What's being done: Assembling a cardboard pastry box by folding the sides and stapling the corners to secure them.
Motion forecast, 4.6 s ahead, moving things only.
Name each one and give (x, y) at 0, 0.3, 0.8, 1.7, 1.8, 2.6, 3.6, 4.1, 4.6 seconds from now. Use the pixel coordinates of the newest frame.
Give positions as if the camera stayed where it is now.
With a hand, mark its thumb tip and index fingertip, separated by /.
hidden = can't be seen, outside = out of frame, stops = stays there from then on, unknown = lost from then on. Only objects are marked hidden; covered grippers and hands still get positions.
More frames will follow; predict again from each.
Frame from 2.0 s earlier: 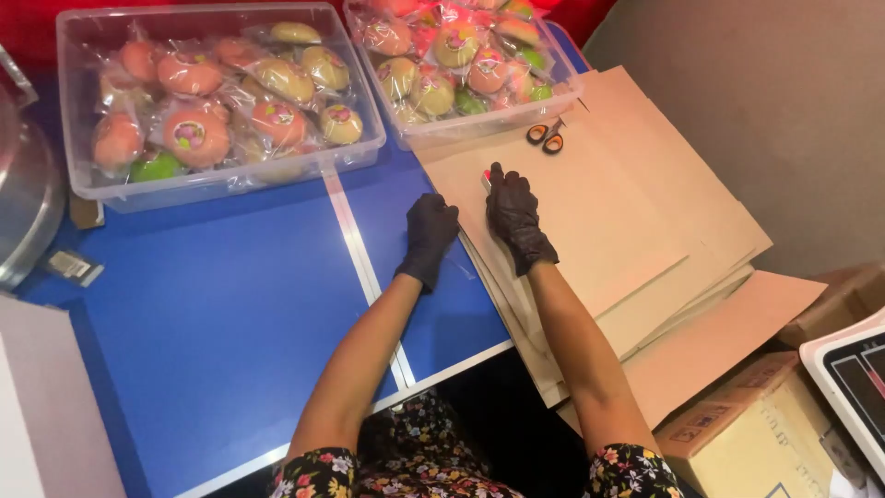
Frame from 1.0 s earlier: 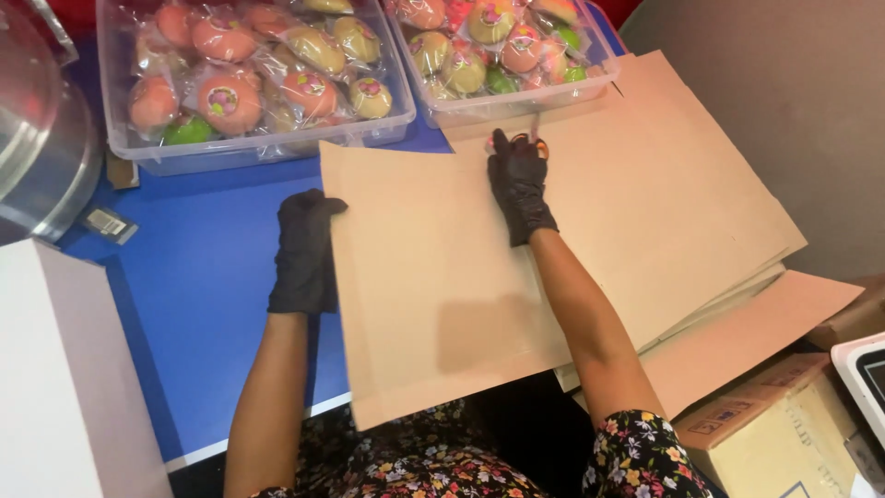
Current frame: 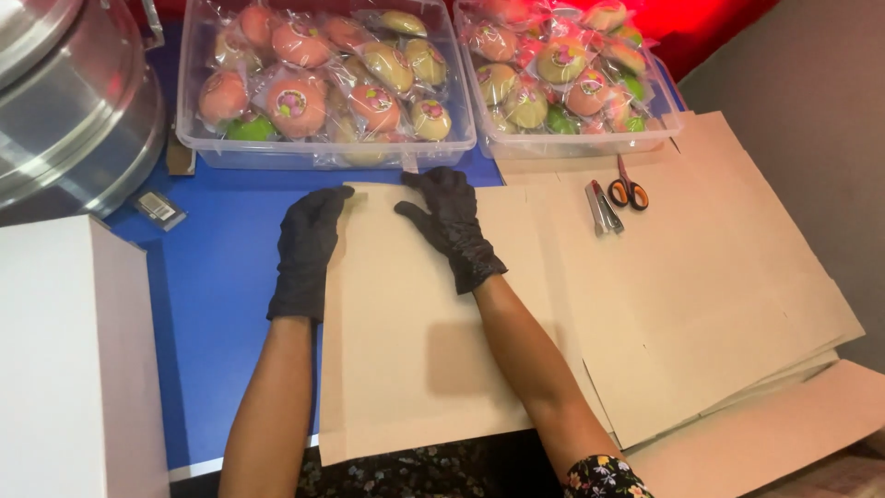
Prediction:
brown cardboard box blank: (449, 311) (444, 311) (442, 317) (438, 321) (436, 322) (427, 328) (419, 338) stops
left hand: (341, 190)/(345, 185) (347, 191)/(332, 189) (337, 201)/(336, 179) (345, 198)/(348, 189) (345, 196)/(346, 186) (343, 203)/(339, 195) (344, 217)/(354, 208) (362, 219)/(370, 214) (340, 213)/(342, 209)
right hand: (399, 207)/(405, 179) (387, 209)/(398, 181) (376, 209)/(392, 193) (499, 166)/(521, 161) (506, 166)/(515, 172) (502, 203)/(507, 187) (479, 205)/(487, 198) (400, 220)/(401, 211) (447, 214)/(453, 202)

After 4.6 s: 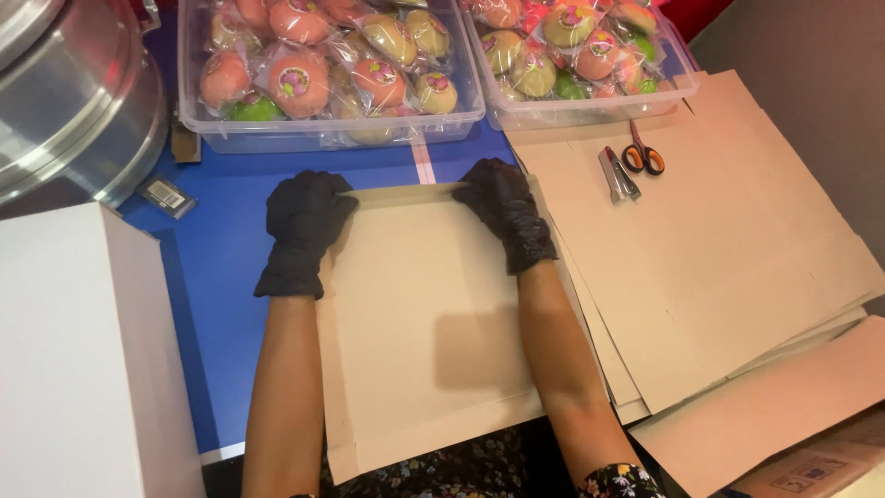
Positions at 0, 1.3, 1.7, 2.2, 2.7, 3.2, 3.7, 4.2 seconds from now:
left hand: (347, 198)/(348, 194) (380, 210)/(373, 200) (378, 214)/(375, 205) (364, 211)/(365, 202) (363, 213)/(359, 204) (338, 206)/(330, 207) (344, 188)/(340, 193) (361, 182)/(358, 185)
right hand: (455, 193)/(461, 182) (461, 190)/(458, 182) (380, 202)/(382, 191) (425, 187)/(426, 184) (396, 192)/(400, 181) (346, 201)/(340, 180) (376, 167)/(380, 158) (357, 179)/(363, 167)

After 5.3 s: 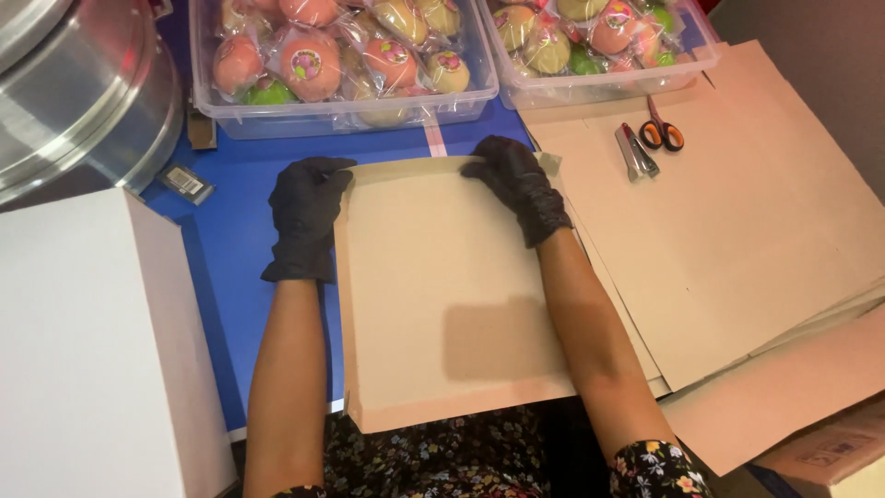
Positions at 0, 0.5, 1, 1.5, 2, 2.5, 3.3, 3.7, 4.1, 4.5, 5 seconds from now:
brown cardboard box blank: (454, 284) (447, 298) (452, 305) (449, 296) (482, 260) (497, 251) (496, 256) (500, 243) (504, 262) (506, 263) (507, 281)
left hand: (340, 176)/(344, 165) (345, 183)/(345, 168) (352, 215)/(337, 221) (352, 219)/(346, 208) (368, 225)/(364, 228) (355, 159)/(361, 162) (363, 165)/(361, 159) (370, 169)/(369, 161) (369, 187)/(370, 175) (398, 224)/(393, 212) (403, 241)/(399, 224)
right hand: (462, 170)/(470, 158) (381, 186)/(385, 172) (414, 182)/(419, 169) (430, 150)/(443, 116) (386, 114)/(389, 92) (370, 163)/(375, 136) (374, 178)/(371, 168) (442, 153)/(453, 127) (375, 197)/(379, 179) (424, 186)/(426, 180) (423, 154)/(421, 125)

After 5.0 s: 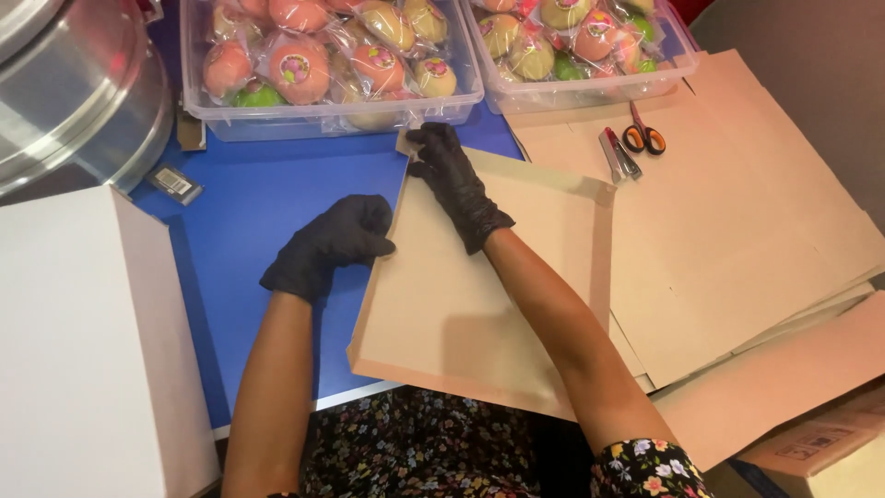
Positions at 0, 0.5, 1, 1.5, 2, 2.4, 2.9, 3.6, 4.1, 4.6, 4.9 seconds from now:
brown cardboard box blank: (495, 284) (486, 296) (486, 293) (483, 298) (458, 287) (463, 287) (477, 284) (459, 316) (464, 300) (425, 324) (428, 319)
left hand: (392, 244)/(388, 228) (383, 214)/(383, 194) (390, 196)/(373, 181) (357, 176)/(359, 171) (346, 166)/(346, 153) (346, 157)/(324, 171) (350, 161)/(352, 161) (374, 191)/(376, 181) (359, 202)/(355, 197) (370, 211)/(362, 204) (374, 207)/(363, 198)
right hand: (411, 159)/(409, 131) (405, 178)/(403, 169) (392, 175)/(400, 168) (391, 194)/(390, 178) (420, 177)/(423, 160) (406, 178)/(407, 156) (394, 175)/(385, 158) (402, 201)/(399, 174) (458, 153)/(457, 145) (386, 187)/(382, 176) (434, 168)/(438, 159)

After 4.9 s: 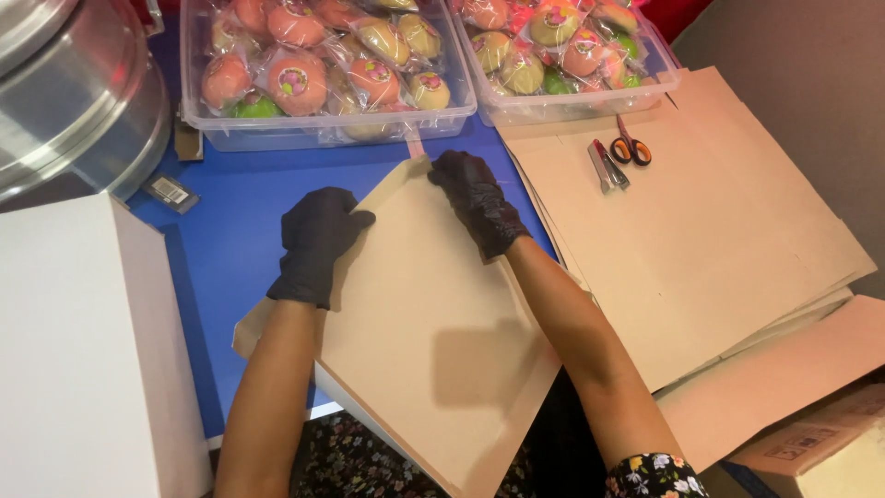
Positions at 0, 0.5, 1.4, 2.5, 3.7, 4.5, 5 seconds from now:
brown cardboard box blank: (422, 329) (477, 268) (445, 301) (456, 302) (456, 309) stops
left hand: (368, 218)/(358, 209) (358, 203)/(379, 150) (361, 174)/(357, 172) (355, 182)/(352, 179) (355, 187)/(353, 186) (348, 183)/(342, 180) (351, 183)/(345, 182)
right hand: (427, 180)/(432, 171) (440, 94)/(440, 114) (374, 194)/(378, 184) (438, 200)/(435, 191) (509, 181)/(512, 156) (503, 205)/(515, 187) (379, 209)/(386, 197)

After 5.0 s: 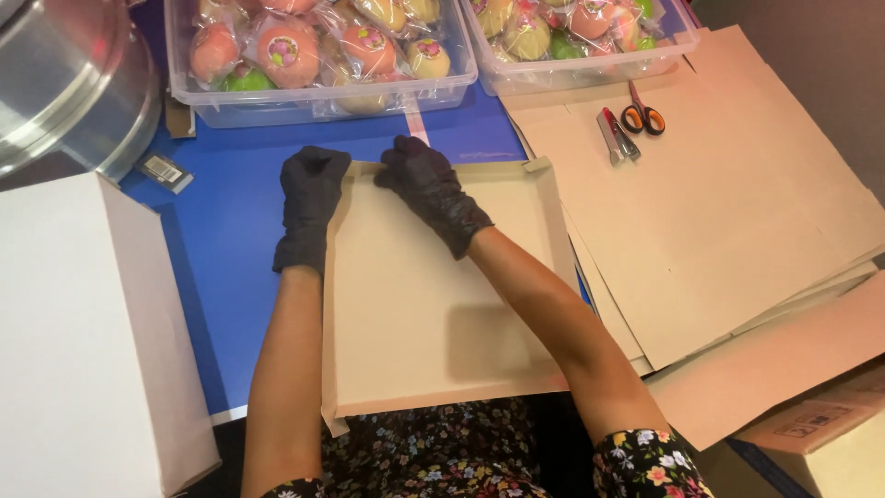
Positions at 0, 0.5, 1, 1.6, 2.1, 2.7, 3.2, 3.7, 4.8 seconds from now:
brown cardboard box blank: (449, 284) (455, 284) (469, 277) (464, 290) (459, 281) (458, 280) (459, 278) (454, 276) (456, 259)
left hand: (345, 157)/(339, 157) (336, 159)/(329, 137) (335, 156)/(337, 146) (339, 160)/(339, 149) (317, 155)/(320, 135) (332, 159)/(319, 134) (335, 160)/(322, 133) (332, 160)/(329, 144) (321, 155)/(323, 140)
right hand: (373, 184)/(380, 171) (359, 169)/(354, 151) (363, 184)/(364, 185) (381, 194)/(376, 184) (371, 163)/(377, 157) (352, 175)/(344, 169) (383, 204)/(374, 187) (389, 210)/(380, 191) (530, 116)/(535, 122)

